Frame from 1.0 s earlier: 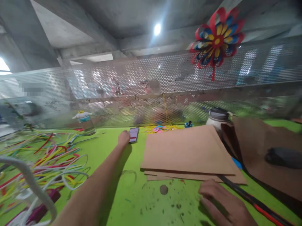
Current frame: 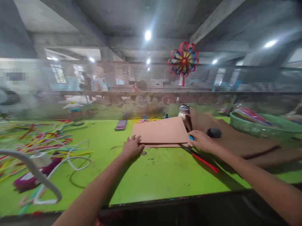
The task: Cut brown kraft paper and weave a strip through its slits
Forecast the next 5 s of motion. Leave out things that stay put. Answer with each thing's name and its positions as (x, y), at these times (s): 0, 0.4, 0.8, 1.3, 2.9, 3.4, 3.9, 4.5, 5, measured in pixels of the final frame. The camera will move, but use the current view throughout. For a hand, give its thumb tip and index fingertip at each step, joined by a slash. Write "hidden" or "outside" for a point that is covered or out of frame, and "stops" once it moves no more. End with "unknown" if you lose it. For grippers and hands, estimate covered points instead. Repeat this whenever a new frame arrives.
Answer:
dark grey rounded weight: (214, 132) (214, 132) (214, 132) (208, 126) hidden (240, 128) (243, 130) (248, 133) (248, 133)
folded brown kraft paper: (226, 141) (226, 141) (226, 141) (226, 141) (226, 141) (226, 141) (226, 141) (219, 133) (201, 129)
left hand: (144, 145)/(141, 137) (144, 146)/(141, 139) (149, 145)/(148, 139) (147, 146)/(146, 141) (148, 146)/(147, 142) (146, 150)/(145, 143) (146, 149)/(145, 143) (148, 145)/(146, 140) (149, 143)/(148, 141)
right hand: (192, 140)/(189, 135) (239, 157)/(232, 149) (230, 145)/(221, 140) (207, 128)/(206, 126) unknown

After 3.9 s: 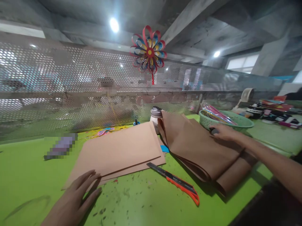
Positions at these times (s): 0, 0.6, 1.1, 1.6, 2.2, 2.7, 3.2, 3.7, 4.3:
dark grey rounded weight: (214, 132) (220, 138) stops
folded brown kraft paper: (196, 146) (195, 142) (175, 156) (106, 204) (106, 195) (107, 188) (110, 184) (113, 188) (115, 189)

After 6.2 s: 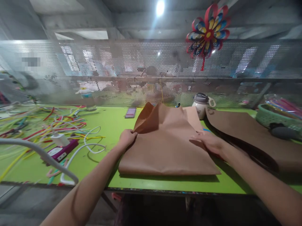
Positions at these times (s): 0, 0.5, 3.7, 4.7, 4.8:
folded brown kraft paper: (166, 142) (167, 144) (163, 149) (163, 147) (162, 145)
left hand: (136, 134)/(135, 138) (135, 129)/(136, 131) (136, 133)/(133, 132) (137, 126)/(134, 122) (138, 124)/(132, 121)
right hand: (190, 137)/(187, 131) (197, 141)/(197, 141) (192, 151)/(189, 144) (194, 153)/(190, 145) (194, 153)/(189, 145)

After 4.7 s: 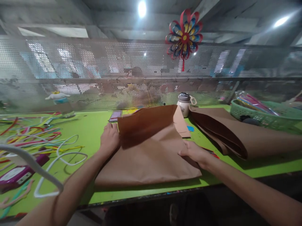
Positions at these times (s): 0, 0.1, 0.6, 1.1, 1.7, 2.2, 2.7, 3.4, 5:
folded brown kraft paper: (149, 151) (148, 148) (149, 153) (153, 152) (152, 151) (153, 149) (152, 149) (156, 147) (154, 150)
orange and black utility knife: (213, 154) (213, 154) (213, 154) (213, 154) (213, 154) (213, 154) (200, 147) (205, 156) (219, 181)
left hand: (121, 132)/(117, 128) (122, 130)/(115, 126) (145, 145)/(143, 136) (148, 143)/(147, 136) (157, 141)/(158, 128) (173, 136)/(168, 140) (170, 135)/(165, 142) (176, 132)/(168, 143) (168, 161)/(165, 149)
right hand: (178, 153)/(174, 146) (177, 153)/(174, 146) (179, 155)/(173, 146) (179, 154)/(173, 145) (188, 158)/(173, 144) (183, 155)/(171, 153) (208, 150)/(208, 151) (205, 160)/(197, 154) (221, 186)/(208, 175)

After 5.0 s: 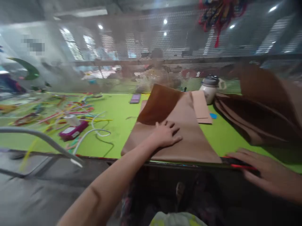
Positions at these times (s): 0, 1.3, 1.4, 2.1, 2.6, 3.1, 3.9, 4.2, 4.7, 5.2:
folded brown kraft paper: (170, 129) (167, 125) (168, 125) (166, 124) (167, 127) (166, 127) (167, 125) stops
orange and black utility knife: (238, 164) (242, 164) (243, 164) (240, 162) (241, 164) (240, 164) (240, 167) (234, 167) (226, 167) (221, 168)
right hand: (238, 169)/(225, 158) (242, 170)/(227, 159) (245, 172)/(231, 160) (236, 167)/(222, 157) (242, 171)/(227, 160) (240, 171)/(227, 161) (244, 175)/(232, 164) (233, 173)/(223, 165) (223, 171)/(219, 167) (221, 173)/(219, 169)

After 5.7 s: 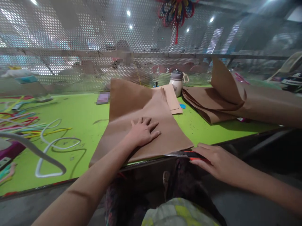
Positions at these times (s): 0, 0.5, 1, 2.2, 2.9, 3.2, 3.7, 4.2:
folded brown kraft paper: (141, 124) (140, 124) (140, 125) hidden (142, 128) (142, 127) (145, 128) (145, 128)
orange and black utility knife: (189, 155) (178, 153) (176, 155) (153, 159) (164, 159) (164, 158) (170, 172) (179, 165)
right hand: (191, 159)/(190, 157) (176, 156)/(176, 154) (180, 161)/(180, 158) (155, 161)/(159, 160) (166, 161)/(166, 159) (167, 163)/(171, 162) (177, 176)/(180, 176) (187, 171)/(189, 170)

